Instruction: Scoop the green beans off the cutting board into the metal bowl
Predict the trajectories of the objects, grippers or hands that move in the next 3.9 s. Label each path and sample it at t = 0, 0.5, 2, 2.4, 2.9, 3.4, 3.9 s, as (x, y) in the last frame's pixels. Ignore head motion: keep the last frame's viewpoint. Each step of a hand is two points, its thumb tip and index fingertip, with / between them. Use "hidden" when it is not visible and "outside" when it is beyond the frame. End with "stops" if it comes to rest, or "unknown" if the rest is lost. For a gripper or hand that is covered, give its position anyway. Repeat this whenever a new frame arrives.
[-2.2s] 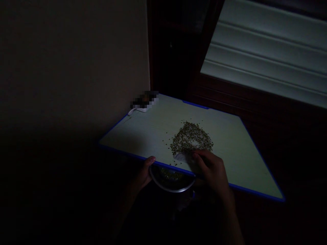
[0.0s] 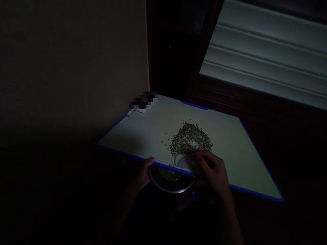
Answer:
clear plastic protractor: (186, 161) (185, 161) (180, 162) (180, 162) (180, 164) (182, 161) (199, 152)
right hand: (198, 157)/(194, 157) (196, 158)/(193, 158) (191, 162)/(186, 158) (191, 163)/(186, 157) (190, 164)/(185, 160) (195, 160)/(191, 157) (208, 153)/(206, 145)

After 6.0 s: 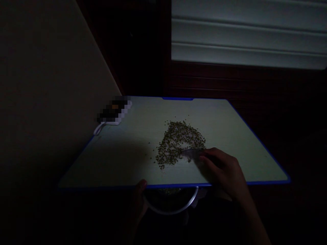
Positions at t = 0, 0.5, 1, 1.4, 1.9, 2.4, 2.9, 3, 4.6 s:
clear plastic protractor: (192, 154) (193, 154) (196, 158) (202, 160) (209, 163) (201, 166) (194, 169) (192, 169) (189, 174)
left hand: (146, 179)/(143, 183) (146, 178)/(147, 177) (146, 178)/(146, 170) (146, 178)/(147, 170) (147, 178)/(150, 166) unknown
right hand: (204, 159)/(201, 156) (205, 159)/(201, 155) (208, 160)/(204, 158) (211, 159)/(209, 161) (220, 160)/(217, 163) (211, 164)/(209, 165) (205, 167)/(203, 170) (204, 169)/(201, 170) (202, 175)/(194, 169)

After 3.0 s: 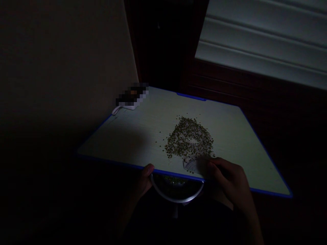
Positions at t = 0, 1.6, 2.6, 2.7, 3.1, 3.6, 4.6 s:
clear plastic protractor: (197, 165) (194, 168) (199, 164) (203, 162) (213, 164) (202, 168) (193, 169)
right hand: (210, 166)/(206, 167) (207, 171)/(200, 165) (216, 166)/(212, 169) (219, 164)/(215, 167) (226, 163)/(223, 166) (215, 167)/(213, 171) (208, 171)/(202, 170)

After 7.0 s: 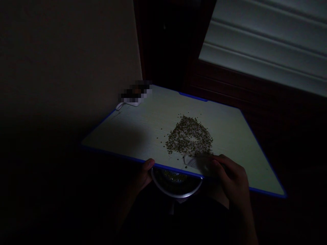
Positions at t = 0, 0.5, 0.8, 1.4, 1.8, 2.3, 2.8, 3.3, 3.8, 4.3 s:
right hand: (213, 163)/(209, 161) (209, 166)/(204, 166) (209, 167)/(204, 167) (210, 163)/(206, 160) (213, 161)/(209, 158) (205, 165)/(201, 160) (206, 162)/(201, 158) (206, 161)/(202, 157) (207, 161)/(203, 157) (208, 161)/(204, 159)

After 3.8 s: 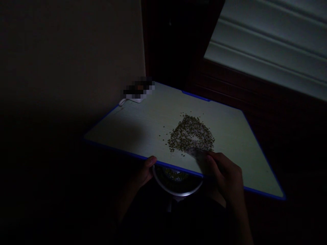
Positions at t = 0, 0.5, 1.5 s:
left hand: (155, 157)/(164, 148) (154, 158)/(159, 145) (155, 157)/(155, 146)

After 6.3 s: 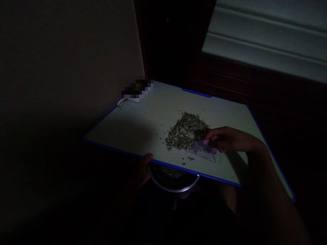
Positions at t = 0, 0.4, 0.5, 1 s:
clear plastic protractor: (206, 150) (198, 158) (196, 159) (202, 157)
right hand: (211, 148)/(205, 146) (204, 153)/(204, 154) (203, 155)/(203, 156) (205, 152)/(204, 153)

